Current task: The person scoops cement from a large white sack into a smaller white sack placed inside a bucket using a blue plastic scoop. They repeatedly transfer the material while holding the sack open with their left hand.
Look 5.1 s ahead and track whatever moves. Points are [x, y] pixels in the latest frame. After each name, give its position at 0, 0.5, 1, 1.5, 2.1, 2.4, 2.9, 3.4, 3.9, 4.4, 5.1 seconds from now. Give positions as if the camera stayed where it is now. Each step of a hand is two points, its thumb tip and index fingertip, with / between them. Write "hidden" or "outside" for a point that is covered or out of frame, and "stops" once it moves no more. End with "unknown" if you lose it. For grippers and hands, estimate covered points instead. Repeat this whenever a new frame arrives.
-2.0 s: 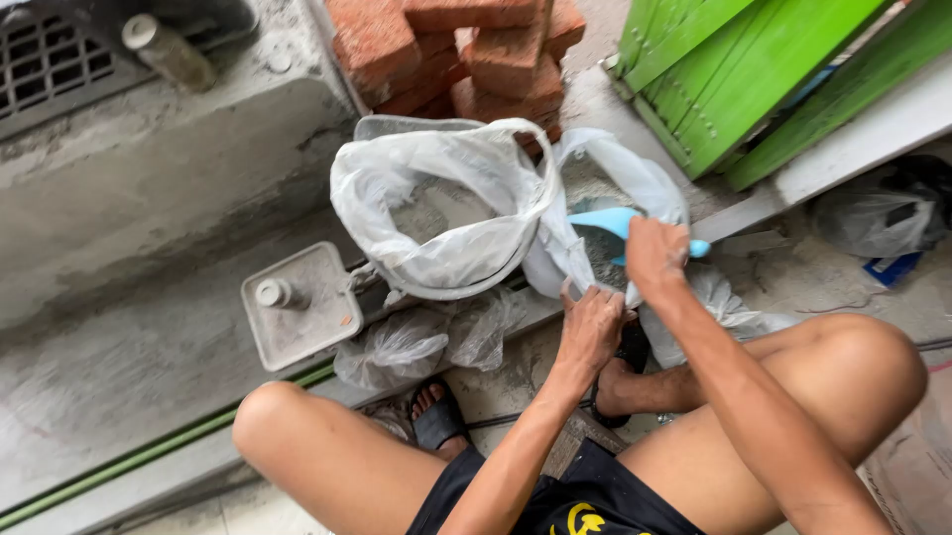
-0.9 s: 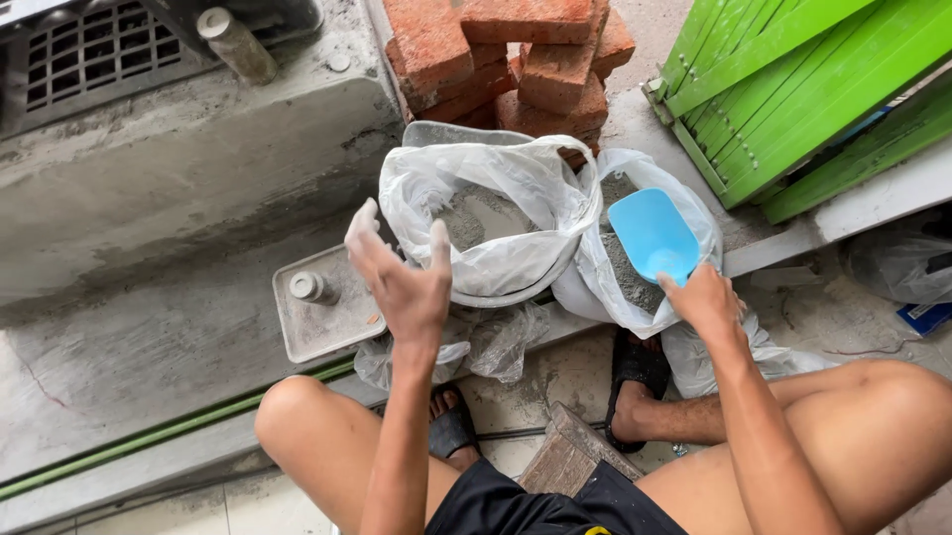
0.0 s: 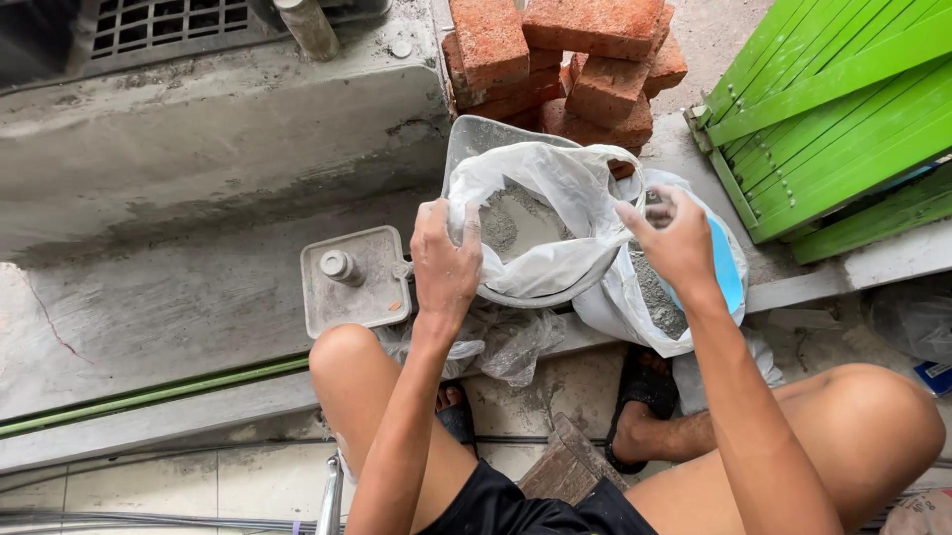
small white plastic bag of cement: [538, 221] [527, 224] [514, 225] [526, 223] [531, 226] [535, 221] [542, 241] [530, 252] [533, 253] [531, 253] [538, 240]
left hand: [469, 205]/[456, 229] [464, 212]/[448, 205] [481, 180]/[490, 155] [491, 164]/[450, 116] [459, 180]/[464, 169] [473, 120]/[487, 103] [524, 181]/[549, 170] [526, 211]/[511, 182] [524, 214]/[529, 210] [525, 211]/[518, 204] [515, 187]/[518, 183]
right hand: [618, 206]/[653, 191] [589, 152]/[590, 167] [551, 160]/[546, 139] [587, 108]/[600, 112] [565, 138]/[554, 148] [603, 112]/[593, 127] [540, 189]/[539, 179] [507, 217]/[512, 181] [532, 210]/[531, 208] [531, 201]/[534, 190] [555, 179]/[553, 177]

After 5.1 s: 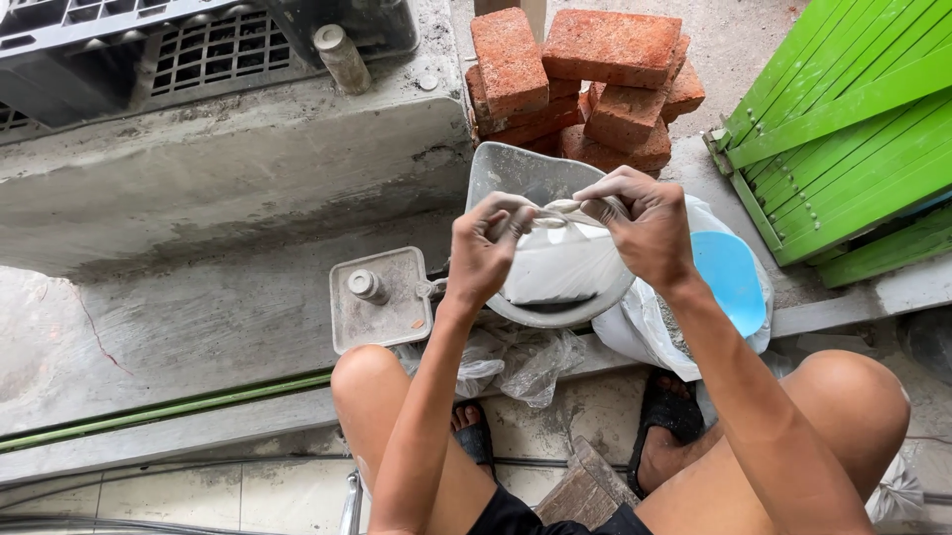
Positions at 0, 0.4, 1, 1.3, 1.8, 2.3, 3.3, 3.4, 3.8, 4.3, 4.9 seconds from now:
small white plastic bag of cement: [558, 260] [552, 259] [561, 265] [551, 268] [539, 266] [552, 259] [556, 259] [558, 258] [553, 255] [559, 264] [557, 268]
left hand: [536, 209]/[539, 205] [557, 192]/[539, 153] [564, 236]/[537, 232] [549, 227]/[529, 234] [531, 213]/[523, 221] [531, 203]/[510, 225] [569, 220]/[557, 214] [564, 213]/[560, 213] [503, 217]/[520, 213] [541, 234]/[539, 240] [544, 251]/[539, 232]
right hand: [574, 202]/[573, 200] [554, 189]/[547, 180] [581, 205]/[574, 209] [544, 239]/[554, 210] [536, 233]/[531, 225] [582, 194]/[579, 203] [571, 160]/[570, 175] [582, 153]/[573, 176] [598, 180]/[598, 201] [546, 260]/[555, 218] [556, 238]/[566, 234]

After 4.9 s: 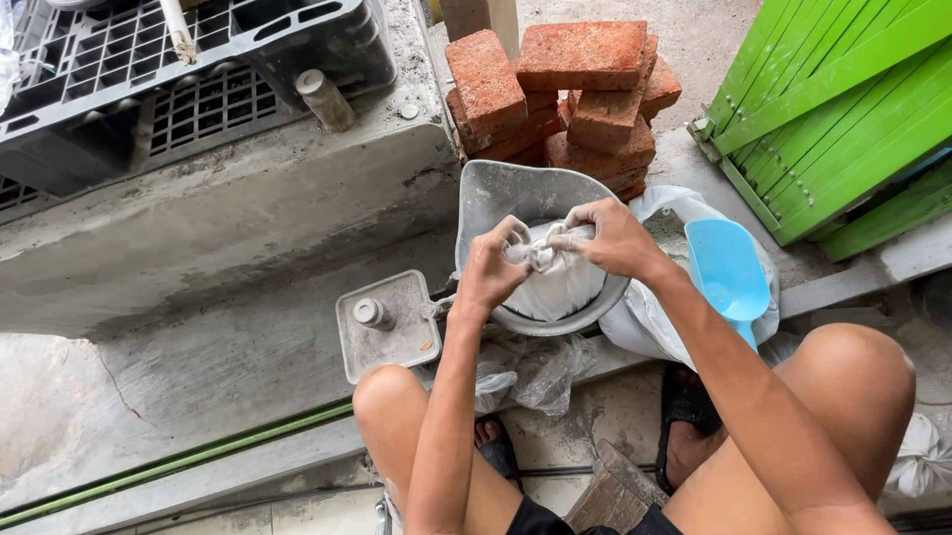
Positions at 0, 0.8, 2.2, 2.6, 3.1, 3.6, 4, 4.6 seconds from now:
small white plastic bag of cement: [553, 275] [552, 261] [545, 271] [543, 271] [557, 256] [555, 263] [547, 264] [558, 268]
left hand: [538, 260]/[531, 242] [505, 245]/[504, 232] [554, 291]/[544, 276] [535, 270]/[520, 276] [559, 260]/[560, 260] [525, 247]/[517, 262] [550, 272]/[536, 280] [544, 259]/[535, 253]
right hand: [548, 246]/[558, 241] [582, 181]/[588, 206] [568, 285]/[569, 271] [564, 263]/[571, 255] [581, 201]/[587, 197] [556, 235]/[569, 241] [543, 237]/[543, 235] [561, 280]/[573, 279]

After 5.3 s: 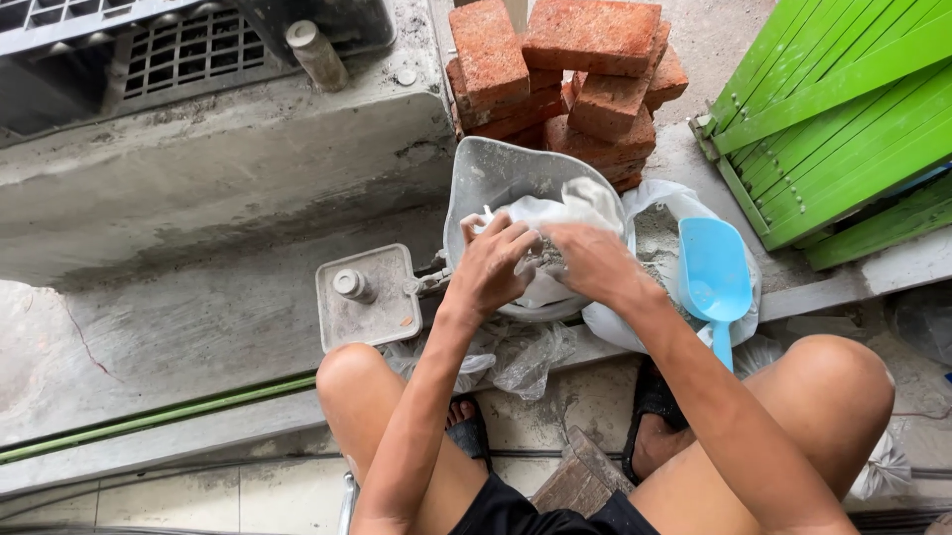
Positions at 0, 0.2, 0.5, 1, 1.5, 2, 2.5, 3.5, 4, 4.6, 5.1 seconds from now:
small white plastic bag of cement: [544, 250] [543, 238] [537, 234] [536, 238] [530, 236] [531, 235] [532, 240] [530, 237] [538, 239] [543, 268] [540, 261]
left hand: [534, 264]/[531, 254] [523, 281]/[531, 227] [505, 295]/[469, 202] [523, 235]/[522, 219] [483, 237]/[471, 191] [446, 260]/[461, 206] [442, 279]/[453, 215] [432, 269]/[431, 231] [499, 302]/[487, 306] [474, 295]/[465, 304] [462, 254]/[443, 246]
right hand: [546, 270]/[535, 232] [550, 284]/[534, 186] [562, 305]/[535, 180] [539, 228]/[538, 199] [543, 210]/[555, 161] [578, 228]/[582, 184] [609, 255]/[595, 185] [601, 273]/[601, 205] [608, 275]/[621, 277] [625, 297]/[627, 296] [618, 208]/[621, 201]

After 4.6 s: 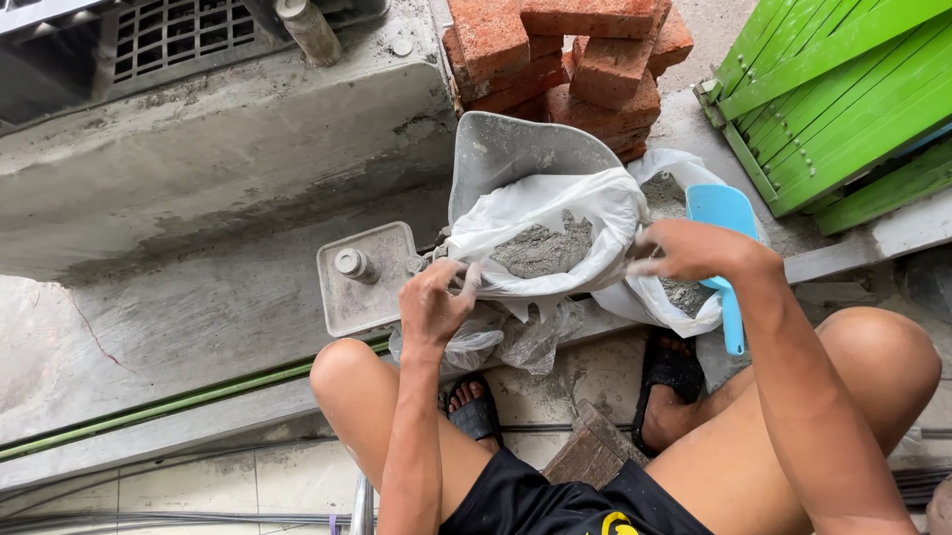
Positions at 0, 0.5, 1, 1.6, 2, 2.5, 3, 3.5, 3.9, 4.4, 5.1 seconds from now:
small white plastic bag of cement: [546, 241] [543, 233] [540, 236] [537, 232] [537, 232] [540, 230] [540, 227] [542, 224] stops
left hand: [477, 270]/[469, 280] [464, 229]/[444, 222] [449, 209]/[451, 216] [447, 192]/[444, 179] [445, 195]/[446, 141] [458, 173]/[456, 170] [477, 162]/[465, 132] [480, 155]/[467, 160] [516, 173]/[501, 152] [506, 154]/[522, 129] [500, 141]/[522, 135]
right hand: [630, 266]/[632, 267] [621, 176]/[624, 170] [621, 159]/[620, 166] [612, 152]/[608, 159] [611, 149]/[606, 160] [578, 169]/[585, 165] [582, 142]/[589, 142] [590, 132]/[595, 136] [594, 135]/[600, 142] [585, 141]/[596, 137] [589, 129]/[602, 136]

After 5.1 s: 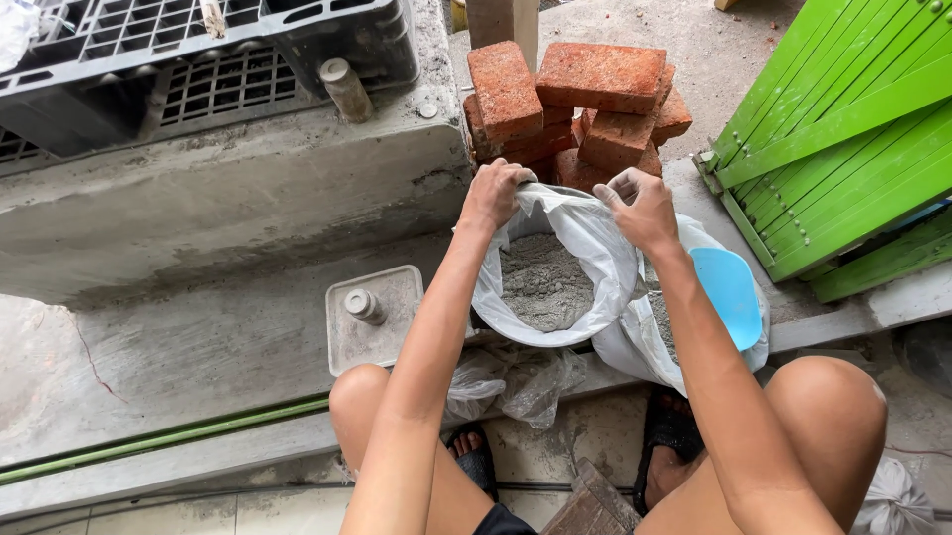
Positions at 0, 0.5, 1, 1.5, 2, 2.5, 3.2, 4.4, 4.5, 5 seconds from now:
left hand: [509, 190]/[531, 186] [511, 189]/[533, 183] [509, 187]/[536, 178] [509, 192]/[538, 179] [518, 201]/[534, 178] [509, 192]/[531, 179] [517, 197]/[536, 178] [525, 204]/[532, 180] [518, 198]/[529, 180] [526, 189]/[531, 182]
right hand: [594, 184]/[607, 191] [604, 225]/[591, 200] [597, 213]/[600, 200] [612, 189]/[632, 232] [622, 195]/[626, 235] [612, 223]/[627, 255] [630, 254]/[617, 253] [616, 211]/[617, 214] [610, 208]/[608, 205] [591, 202]/[599, 198]

